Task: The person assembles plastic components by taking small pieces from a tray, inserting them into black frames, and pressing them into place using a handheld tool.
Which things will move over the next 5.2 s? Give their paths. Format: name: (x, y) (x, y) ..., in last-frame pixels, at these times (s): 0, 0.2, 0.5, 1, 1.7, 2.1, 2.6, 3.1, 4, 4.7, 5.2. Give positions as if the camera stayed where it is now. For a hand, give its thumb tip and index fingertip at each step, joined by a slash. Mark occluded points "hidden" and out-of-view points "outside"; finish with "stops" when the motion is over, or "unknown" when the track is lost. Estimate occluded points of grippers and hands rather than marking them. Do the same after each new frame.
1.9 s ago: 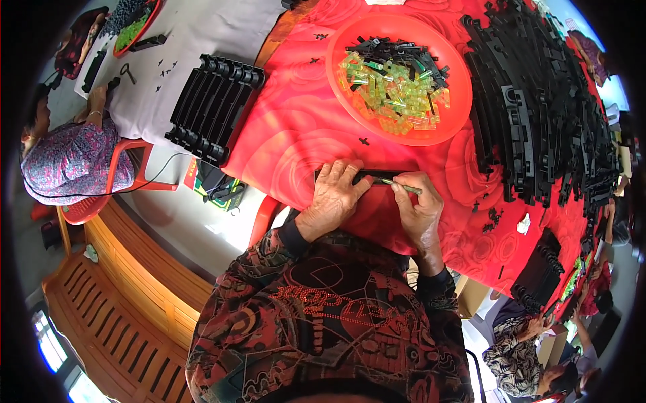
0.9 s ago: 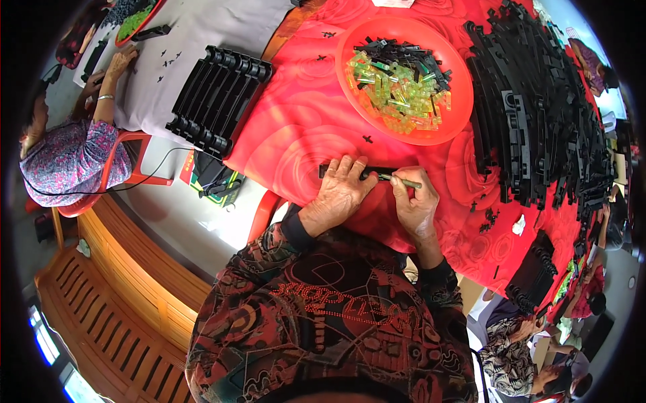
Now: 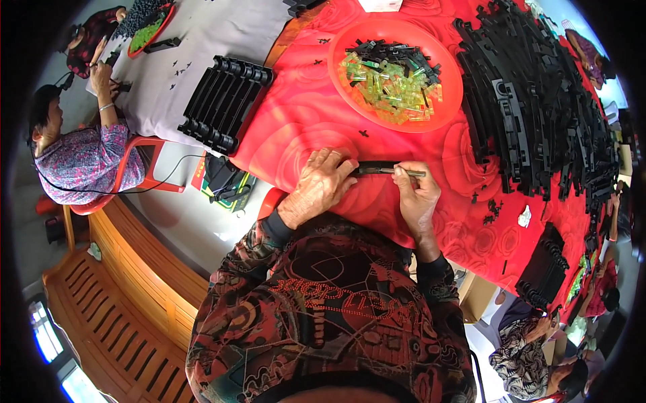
long black plastic frame: (369, 167) (369, 167) (370, 168) (368, 169) (371, 179) (374, 180) (373, 183) (368, 172) stops
thin metal hand tool: (404, 172) (401, 172) (407, 173) (390, 182) (391, 192) (401, 192) (395, 193) (385, 184) (406, 172) (391, 172) (390, 170)
left hand: (352, 181)/(354, 164) (355, 187)/(362, 170) (363, 185)/(369, 170) (347, 182)/(346, 161) (356, 200)/(354, 175) (363, 207)/(362, 184) (361, 205)/(361, 186) (348, 189)/(352, 163) (356, 186)/(366, 169) (354, 186)/(366, 171) (351, 186)/(359, 175)
right hand: (398, 169)/(401, 168) (395, 170)/(399, 168) (400, 169)/(403, 166) (390, 182)/(389, 175) (383, 188)/(387, 180) (386, 185)/(389, 179) (386, 187)/(388, 180) (378, 178)/(381, 171) (395, 172)/(399, 167) (385, 171)/(390, 167) (382, 170)/(388, 167)

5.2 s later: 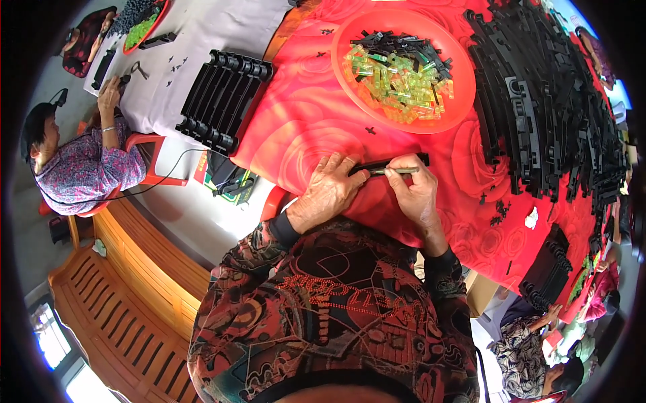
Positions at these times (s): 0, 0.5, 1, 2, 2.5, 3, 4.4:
thin metal hand tool: (398, 170) (388, 177) (402, 170) (389, 170) (390, 190) outside hidden
left hand: (357, 185)/(365, 173) (360, 187)/(366, 174) (348, 186)/(341, 165) (347, 185)/(342, 164) (371, 212)/(375, 196) outside (618, 126)/(625, 148)
right hand: (389, 170)/(395, 167) (379, 173)/(385, 172) (389, 171)/(396, 168) (379, 170)/(384, 169) (372, 194)/(383, 193) (245, 231)/(238, 195) (532, 288)/(533, 276)

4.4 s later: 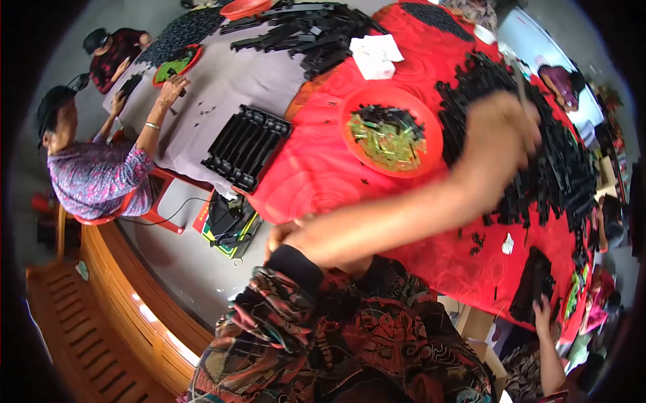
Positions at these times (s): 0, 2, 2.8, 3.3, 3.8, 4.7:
thin metal hand tool: (521, 89) (520, 196) (298, 32) (286, 56) (278, 76) (392, 219)
left hand: (496, 101)/(507, 110) (513, 214)/(509, 222) (309, 45)/(309, 51) (295, 65)/(294, 70) (281, 76)/(285, 79) (358, 179)/(353, 176)
right hand: (520, 295)/(518, 284) (376, 274)/(375, 252) (257, 299)/(250, 282) (263, 278)/(263, 272) (282, 228)/(283, 223) (397, 212)/(393, 202)

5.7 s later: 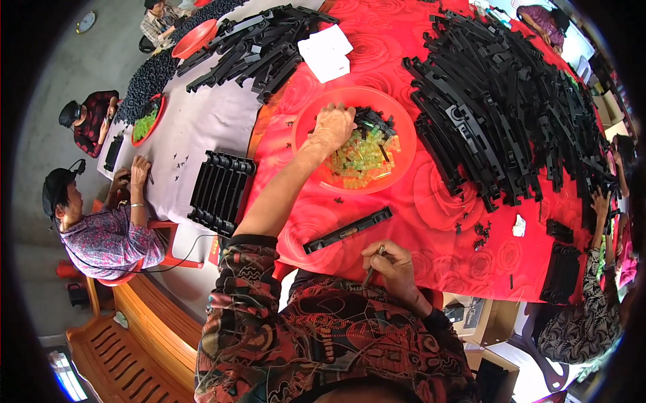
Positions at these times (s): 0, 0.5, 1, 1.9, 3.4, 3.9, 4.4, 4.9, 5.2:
thin metal hand tool: (372, 268) (378, 269) (391, 249) (385, 258) (372, 227) (367, 224) (367, 232) stops
small black plastic insert: hidden (347, 117) (367, 260) (361, 264) (348, 240) (348, 236) stops
left hand: (353, 124)/(348, 115) (335, 115)/(335, 121) (357, 261)/(353, 263) (355, 270)/(352, 269) (334, 256)/(333, 246) (335, 243)/(327, 231) (344, 238)/(335, 224) (344, 238)/(334, 231) (347, 241)/(335, 232)
right hand: (371, 257)/(364, 252) (376, 257)/(367, 254) (378, 253)/(378, 258) (369, 259)/(375, 260) (359, 235)/(367, 232) (359, 232)/(367, 227) (358, 234)/(367, 231) stops

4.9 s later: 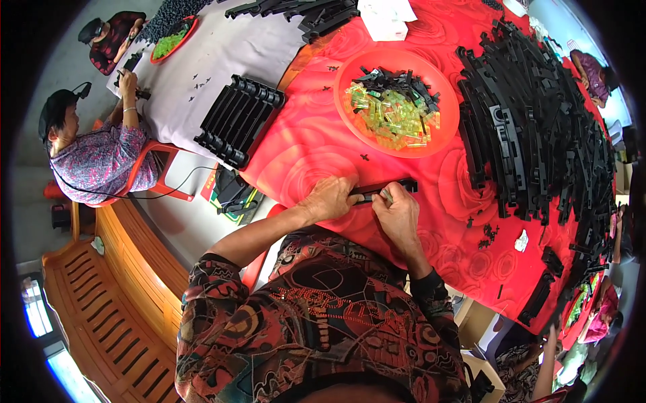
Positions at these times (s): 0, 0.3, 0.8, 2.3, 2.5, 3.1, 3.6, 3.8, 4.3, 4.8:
thin metal hand tool: (387, 196) (386, 200) (385, 197) (384, 196) (382, 198) (424, 198) (394, 192) stops
right hand: (376, 197)/(386, 196) (376, 200)/(385, 200) (376, 196)/(385, 195) (376, 194)/(385, 195) (374, 197)/(382, 197) (431, 191)/(421, 194) (387, 190)/(391, 187) (390, 188)/(397, 185) (393, 188)/(398, 189) (389, 192)/(395, 193)

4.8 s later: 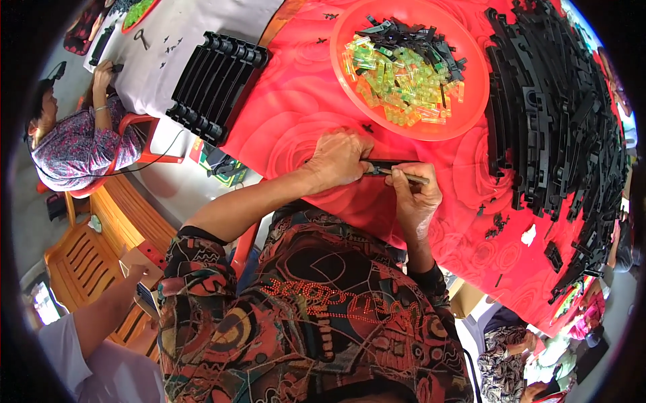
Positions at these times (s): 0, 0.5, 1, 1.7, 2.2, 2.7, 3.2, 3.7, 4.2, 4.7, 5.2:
long black plastic frame: (373, 166) (374, 166) (377, 167) (366, 166) (218, 99) (222, 86) stops
thin metal hand tool: (404, 175) (405, 172) (404, 170) (427, 185) (416, 194) (414, 213) (494, 165) (488, 142) (412, 191) (448, 178) hidden
long black plastic frame: hidden hidden hidden hidden hidden hidden (496, 117) (492, 111) (401, 176) (394, 173) (385, 166)
left hand: (366, 168)/(356, 158) (365, 166)/(356, 155) (368, 166)/(358, 153) (360, 183)/(355, 154) (230, 103)/(216, 94) (237, 97)/(214, 85) (356, 190)/(367, 153) (345, 203)/(357, 168) (331, 198)/(332, 186) (355, 167)/(358, 142) (355, 168)/(357, 141)
right hand: (395, 169)/(402, 172) (399, 163)/(405, 167) (394, 163)/(400, 167) (428, 178)/(433, 179) (426, 187)/(427, 187) (435, 189)/(420, 193) (490, 159)/(496, 158) (486, 141)/(493, 144) (416, 189)/(416, 182) (439, 165)/(445, 155) (442, 94)/(442, 93)

